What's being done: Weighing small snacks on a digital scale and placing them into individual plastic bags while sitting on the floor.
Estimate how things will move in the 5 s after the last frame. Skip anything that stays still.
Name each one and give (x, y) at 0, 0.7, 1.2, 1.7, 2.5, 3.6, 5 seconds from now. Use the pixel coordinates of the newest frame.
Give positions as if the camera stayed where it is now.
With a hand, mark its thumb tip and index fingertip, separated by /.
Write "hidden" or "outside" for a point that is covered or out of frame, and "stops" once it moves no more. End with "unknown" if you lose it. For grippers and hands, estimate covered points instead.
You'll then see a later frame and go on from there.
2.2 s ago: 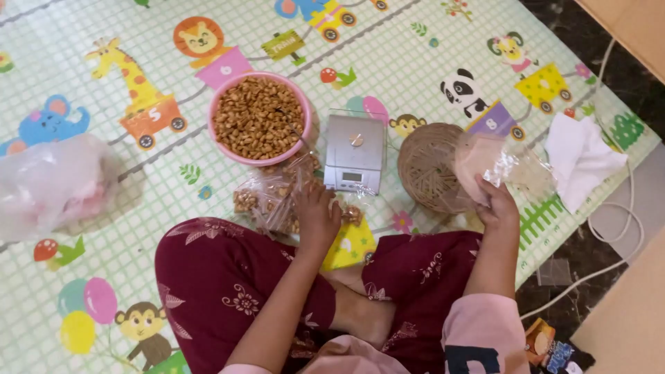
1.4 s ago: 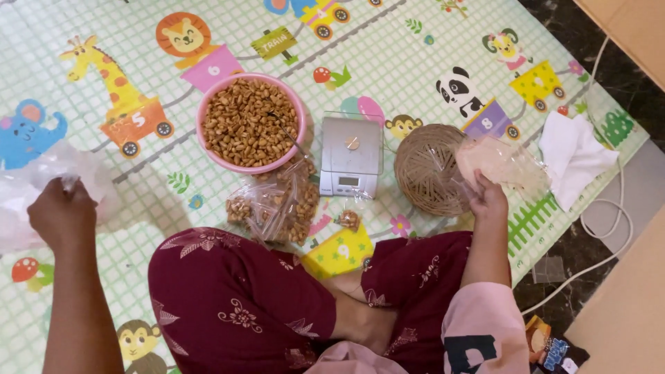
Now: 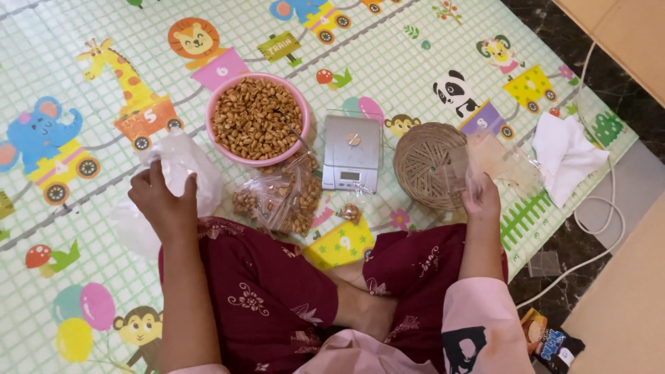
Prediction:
translucent white plastic bag: (171, 189) (161, 184) (159, 200) (158, 195) (180, 188) stops
stack of empty clear plastic bags: (483, 164) (194, 181) (184, 189) (175, 203) (159, 211) hidden hidden
left hand: (193, 177)/(158, 159) (140, 216)/(111, 192) (154, 214)/(164, 222) (165, 227)/(160, 247) (159, 228)/(151, 232) (360, 205)/(337, 184) (365, 215)/(362, 176)
right hand: (469, 176)/(466, 179) (261, 209)/(231, 189) (217, 175)/(219, 173) (205, 189)/(204, 180) (216, 194)/(220, 161) (364, 194)/(364, 189) (365, 208)/(361, 198)

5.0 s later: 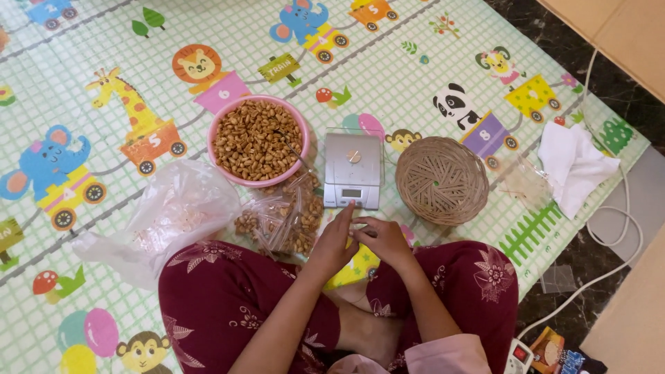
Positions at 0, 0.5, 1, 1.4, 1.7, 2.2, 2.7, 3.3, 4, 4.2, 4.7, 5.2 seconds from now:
small clear bag of peanuts: (353, 231) (343, 224) (305, 191) (234, 163) (241, 162) (241, 159) (238, 156) (238, 160) (243, 163) stops
small metal spoon: (300, 159) (300, 159) (300, 159) (296, 155) (291, 139) (285, 139) (280, 147) (280, 153) stops
left hand: (357, 240)/(353, 200) (354, 233)/(339, 202) (322, 200)/(305, 165) (239, 161)/(221, 151) (246, 162)/(234, 150) (254, 159)/(238, 147) (258, 158)/(236, 145) (254, 157)/(233, 150) (260, 164)/(238, 155) stops
right hand: (357, 232)/(353, 222) (351, 216)/(350, 209) (312, 184)/(310, 177) (296, 166)/(307, 153) (296, 147)/(297, 140) (300, 145)/(296, 140) (296, 155)/(292, 148) (348, 231)/(349, 211) (350, 225)/(357, 206) stops

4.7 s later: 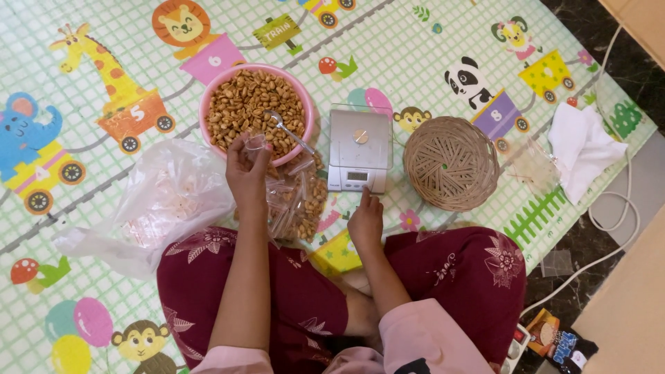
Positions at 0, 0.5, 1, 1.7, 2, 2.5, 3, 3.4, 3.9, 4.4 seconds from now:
small clear bag of peanuts: (255, 146) (255, 146) (256, 147) (257, 148) (257, 149) (257, 149) (257, 148) (266, 149) (335, 175) (360, 128)
left hand: (271, 147)/(248, 136) (273, 146)/(248, 134) (273, 147)/(248, 135) (274, 146)/(249, 134) (273, 148)/(248, 136) (275, 147)/(250, 136) (275, 146)/(251, 135) (282, 149)/(258, 136) (344, 191)/(335, 162) (344, 191)/(332, 162)
right hand: (360, 213)/(365, 187) (357, 211)/(365, 190) (356, 211)/(366, 189) (357, 211)/(366, 190) (357, 212)/(366, 191) (357, 211)/(366, 191) (357, 212)/(367, 191) (357, 209)/(367, 191) (342, 170)/(339, 163) (366, 138)/(364, 135)

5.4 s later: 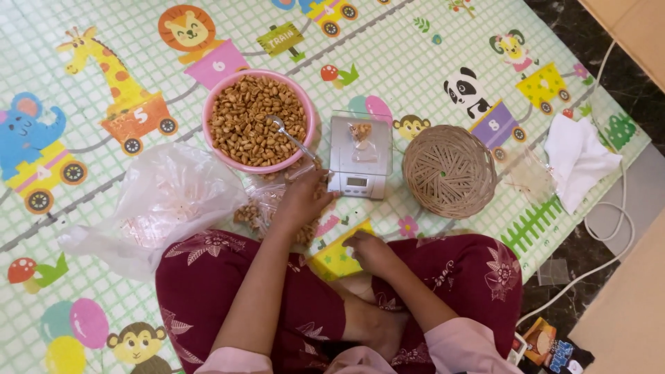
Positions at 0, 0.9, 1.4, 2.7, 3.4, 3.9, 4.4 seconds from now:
small clear bag of peanuts: (362, 137) (362, 137) (362, 137) (285, 157) (238, 154) (245, 149) (257, 142)
small metal spoon: (292, 138) (292, 138) (292, 138) (292, 138) (298, 129) (298, 133) (313, 111)
left hand: (336, 198)/(327, 175) (334, 197)/(327, 173) (333, 201)/(329, 174) (282, 156)/(274, 146) (240, 145)/(235, 144) (250, 140)/(235, 135) (275, 141)/(246, 125)
right hand: (352, 256)/(346, 246) (360, 175)/(369, 164) (360, 176)/(363, 164) (302, 135)/(301, 132) (307, 125)/(306, 124) (318, 133)/(310, 130) (348, 102)/(335, 105)

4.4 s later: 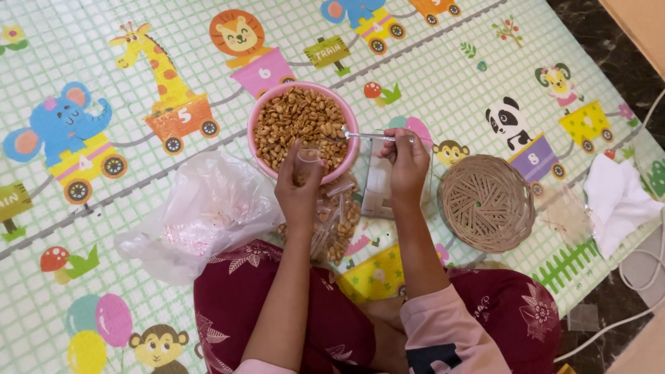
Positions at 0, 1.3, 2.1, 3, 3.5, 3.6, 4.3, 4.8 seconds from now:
small clear bag of peanuts: (308, 163) (357, 184) (405, 161) stops
small metal spoon: (366, 136) (325, 155) (325, 155) (325, 155) (325, 155) (325, 155) (323, 153) (348, 147)
left hand: (324, 163)/(297, 145) (370, 195)/(356, 164) (368, 192)/(358, 168) (358, 192)/(353, 175) (355, 190)/(350, 175) (354, 188)/(349, 174) (318, 180)/(293, 166) (318, 179)/(290, 166)
right hand: (403, 131)/(389, 132) (367, 174)/(369, 165) (408, 176)/(408, 172) (390, 252)/(386, 242) (408, 227)/(407, 219) (416, 215)/(411, 205) (327, 166)/(346, 157) (369, 137)/(365, 141)

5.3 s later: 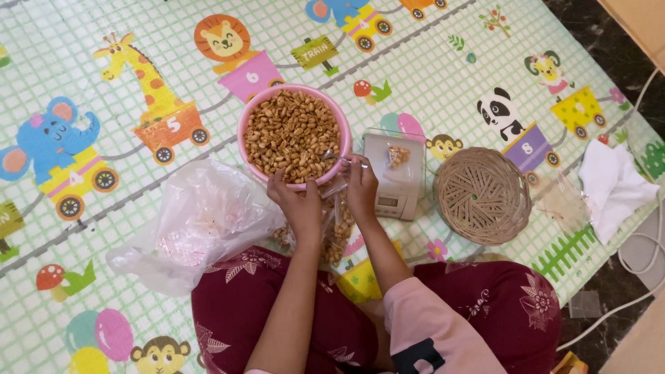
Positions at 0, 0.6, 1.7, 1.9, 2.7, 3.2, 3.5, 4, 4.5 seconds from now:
small metal spoon: (344, 158) (366, 159) (410, 202) (411, 203) (413, 197) (419, 205) (425, 215) (452, 211) (456, 210)
left hand: (311, 180)/(281, 169) (317, 181)/(300, 170) (372, 179)/(374, 176) (372, 178)/(375, 172) (371, 179)/(381, 172) (386, 192)/(381, 184) (384, 193)/(380, 180) (387, 191)/(385, 192) (387, 189)/(389, 193)
right hand: (356, 158)/(346, 157) (397, 164)/(382, 161) (428, 219)/(420, 211) (425, 220)/(418, 212) (424, 205)/(419, 200) (432, 214)/(423, 209) (443, 229)/(432, 224) (471, 226)/(458, 220) (477, 225)/(463, 219)

